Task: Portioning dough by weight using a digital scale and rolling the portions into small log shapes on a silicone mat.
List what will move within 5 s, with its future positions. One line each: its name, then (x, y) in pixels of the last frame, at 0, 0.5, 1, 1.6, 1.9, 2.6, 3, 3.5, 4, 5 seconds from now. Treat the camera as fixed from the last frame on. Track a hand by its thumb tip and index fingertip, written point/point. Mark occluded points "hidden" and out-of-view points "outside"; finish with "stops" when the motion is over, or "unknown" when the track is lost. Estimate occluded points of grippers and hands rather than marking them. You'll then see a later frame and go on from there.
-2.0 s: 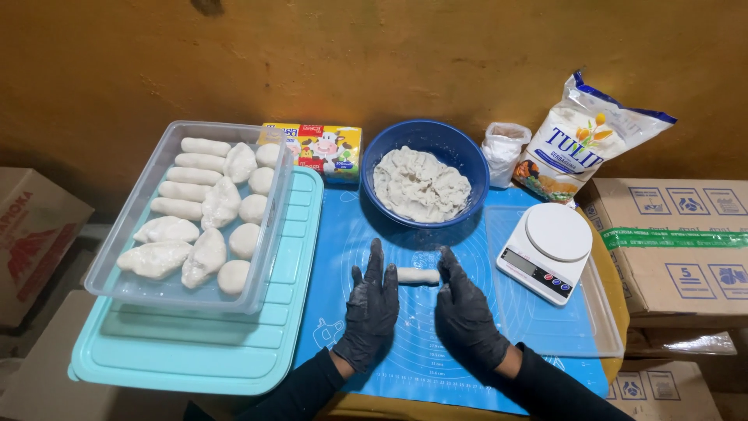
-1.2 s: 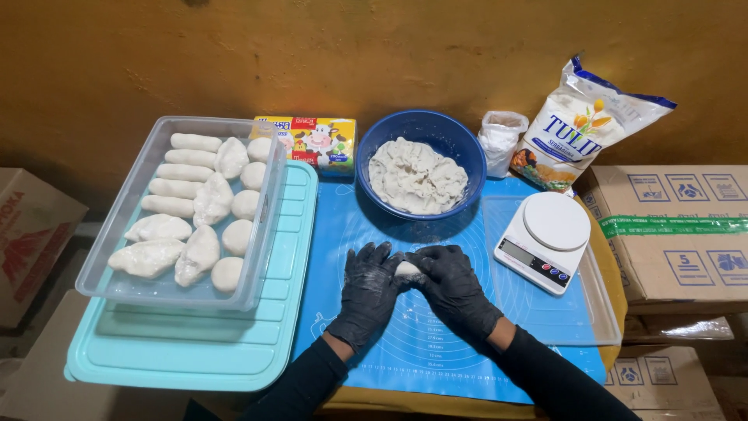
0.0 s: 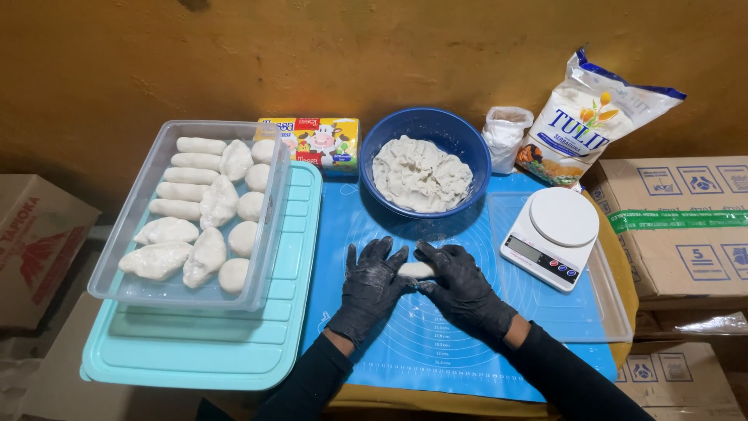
small white dough log: (415, 270) (416, 272) (424, 271) (420, 272) (417, 271) (409, 264) (404, 260) (404, 269) (423, 270) (407, 285)
left hand: (415, 280)/(407, 246) (420, 278)/(413, 255) (425, 288)/(421, 248) (415, 288)/(411, 250) (412, 283)/(407, 256) (416, 302)/(416, 262) (401, 273)/(394, 233) (398, 273)/(395, 235) (414, 274)/(414, 251) (389, 247)/(386, 226)
right hand: (421, 282)/(419, 245) (419, 279)/(420, 246) (434, 282)/(429, 236) (433, 281)/(426, 241) (418, 289)/(416, 254) (419, 306)/(418, 267) (403, 296)/(412, 249) (414, 296)/(412, 262) (434, 278)/(433, 263) (407, 288)/(409, 281)

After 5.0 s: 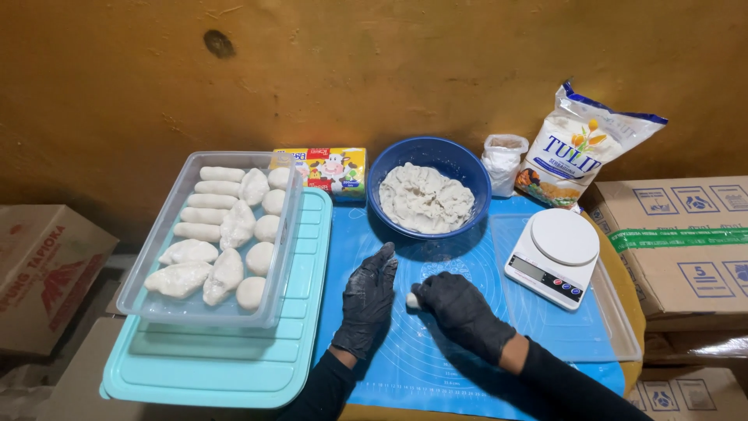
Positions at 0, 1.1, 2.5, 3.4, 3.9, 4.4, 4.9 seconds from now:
small white dough log: (414, 301) (424, 293) (426, 292) (420, 291) (422, 289) stops
left hand: (396, 262)/(393, 243) (406, 276)/(397, 249) (416, 301)/(413, 261) (417, 314)/(415, 283) (417, 305)/(408, 275) (424, 302)/(420, 274) (423, 304)/(420, 270)
right hand: (415, 303)/(415, 296) (431, 283)/(421, 259) (452, 295)/(441, 262) (422, 311)/(418, 280) (427, 304)/(424, 271) (421, 299)/(414, 271) (439, 297)/(429, 273)

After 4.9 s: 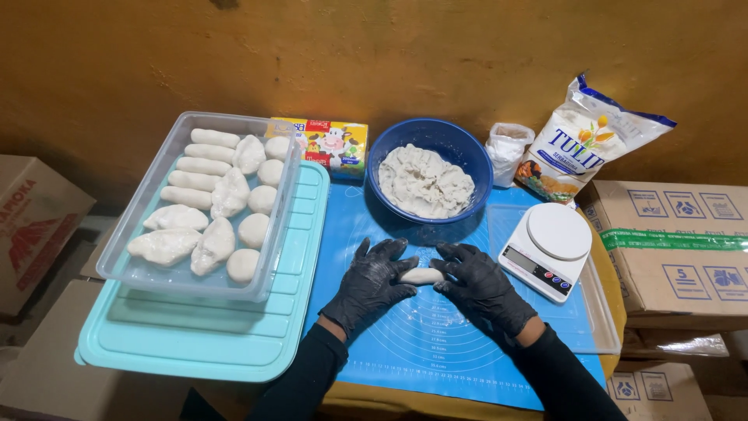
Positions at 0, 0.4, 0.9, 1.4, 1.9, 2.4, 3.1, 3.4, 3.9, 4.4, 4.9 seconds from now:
small white dough log: (422, 276) (424, 277) (422, 275) (410, 278) (361, 244) stops
small white dough lump: hidden hidden hidden hidden hidden hidden hidden hidden (450, 175) (489, 160) (442, 241)
left hand: (420, 290)/(419, 255) (417, 287)/(419, 261) (412, 277)/(410, 234) (341, 227)/(331, 203) (332, 227)/(326, 206) (339, 227)/(328, 206) (417, 258)/(414, 225) (440, 233)/(437, 200) (434, 231)/(435, 199) (445, 229)/(439, 181) (451, 227)/(462, 216)
right hand: (436, 283)/(428, 259) (435, 285)/(426, 258) (446, 279)/(443, 242) (416, 287)/(414, 268) (368, 254)/(373, 241) (379, 253)/(382, 232) (444, 220)/(452, 188) (443, 215)/(449, 177) (444, 193)/(445, 179) (481, 159)/(488, 151) (446, 253)/(452, 220)

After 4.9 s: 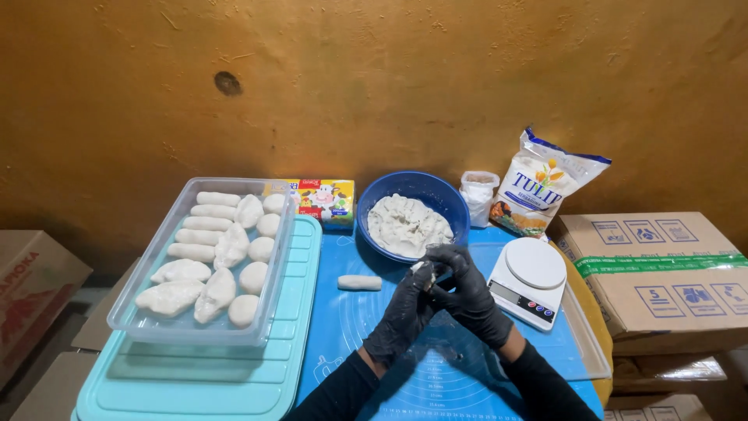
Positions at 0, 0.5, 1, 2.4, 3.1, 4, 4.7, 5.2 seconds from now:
small white dough lump: (423, 272) (409, 274) (436, 307) hidden (475, 269) (471, 272) (436, 289) (434, 279)
left hand: (429, 259)/(439, 250) (416, 263)/(420, 253) (438, 299)/(443, 292) (402, 271)/(417, 247) (418, 266)/(419, 246) (433, 279)/(439, 258) (434, 263)/(441, 251) (441, 273)/(435, 259)
right hand: (427, 283)/(429, 253) (440, 280)/(440, 256) (433, 306)/(424, 292) (433, 233)/(442, 228) (485, 237)/(478, 250) (479, 252)/(454, 245) (429, 292)/(430, 247) (450, 278)/(454, 270)

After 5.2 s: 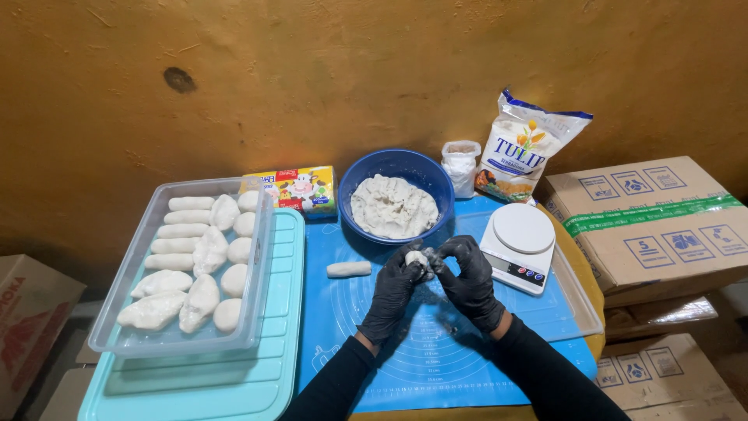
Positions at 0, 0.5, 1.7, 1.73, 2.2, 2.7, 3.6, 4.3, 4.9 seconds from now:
small white dough lump: (417, 261) (403, 257) (417, 258) (413, 258) (400, 262) (401, 246) (434, 243) (417, 226) (403, 211)
left hand: (422, 255)/(417, 241) (410, 255)/(405, 234) (414, 254)/(409, 232) (411, 250)/(406, 230) (399, 245)/(388, 221) (408, 243)/(404, 224) (395, 244)/(399, 235) (383, 257)/(392, 234) (377, 240)/(381, 224)
right hand: (431, 260)/(434, 251) (529, 266)/(522, 256) (425, 268)/(417, 231) (416, 269)/(405, 233) (399, 257)/(391, 238) (399, 253)/(394, 236) (412, 240)/(415, 223) (375, 200)/(378, 200) (394, 208)/(396, 198)

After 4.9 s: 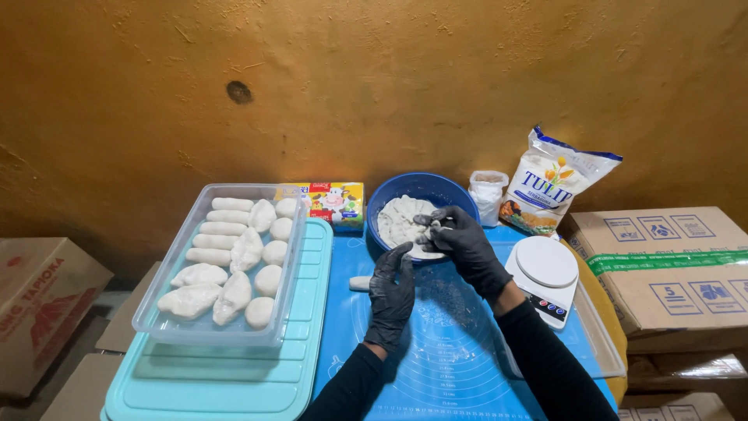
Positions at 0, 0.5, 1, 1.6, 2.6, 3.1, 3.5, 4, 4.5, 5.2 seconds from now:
small white dough lump: (435, 229) (411, 254) (388, 279) hidden (428, 305) hidden hidden hidden hidden (426, 275)
left hand: (406, 255)/(411, 240) (421, 264)/(429, 257) (376, 252)/(392, 260) (403, 276)/(425, 259) (426, 279)/(432, 244) (452, 312)/(458, 293) (444, 308)/(461, 290) (424, 319)/(434, 300) (435, 297)/(445, 269) (442, 259)/(436, 248)
right hand: (427, 225)/(429, 216) (461, 245)/(458, 266) (413, 320)/(404, 280) (422, 306)/(414, 285) (443, 293)/(453, 253) (460, 308)/(472, 251) (442, 312)/(454, 256) (417, 328)/(427, 276) (412, 327)/(419, 268) (424, 300)/(432, 249)

